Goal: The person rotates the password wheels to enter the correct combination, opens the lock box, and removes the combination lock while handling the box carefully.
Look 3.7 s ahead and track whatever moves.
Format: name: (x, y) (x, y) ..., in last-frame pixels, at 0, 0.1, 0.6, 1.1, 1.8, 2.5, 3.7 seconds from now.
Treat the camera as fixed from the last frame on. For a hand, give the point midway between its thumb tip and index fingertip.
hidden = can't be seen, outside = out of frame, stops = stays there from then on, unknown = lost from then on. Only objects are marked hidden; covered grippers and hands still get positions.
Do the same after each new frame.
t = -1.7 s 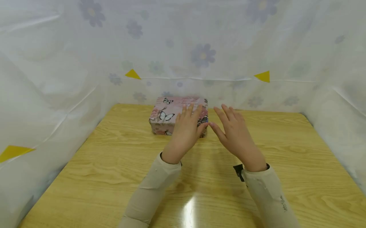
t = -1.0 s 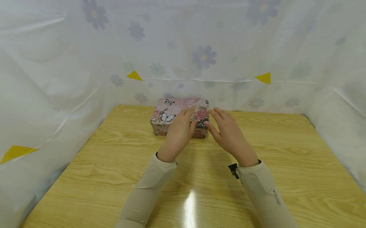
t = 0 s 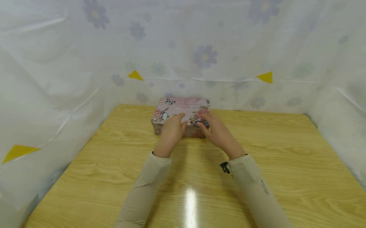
left hand: (188, 118) (188, 119) (183, 126) (180, 128) (176, 133) (176, 135) (177, 140)
right hand: (199, 119) (198, 120) (196, 125) (195, 128) (193, 131) (189, 134) (184, 141)

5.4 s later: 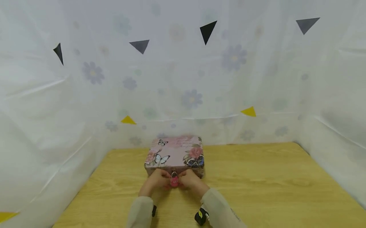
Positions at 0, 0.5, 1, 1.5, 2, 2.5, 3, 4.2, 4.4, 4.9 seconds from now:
right hand: (179, 180) (176, 181) (175, 182) (174, 182) (175, 183) (175, 184) (174, 184) (174, 184) stops

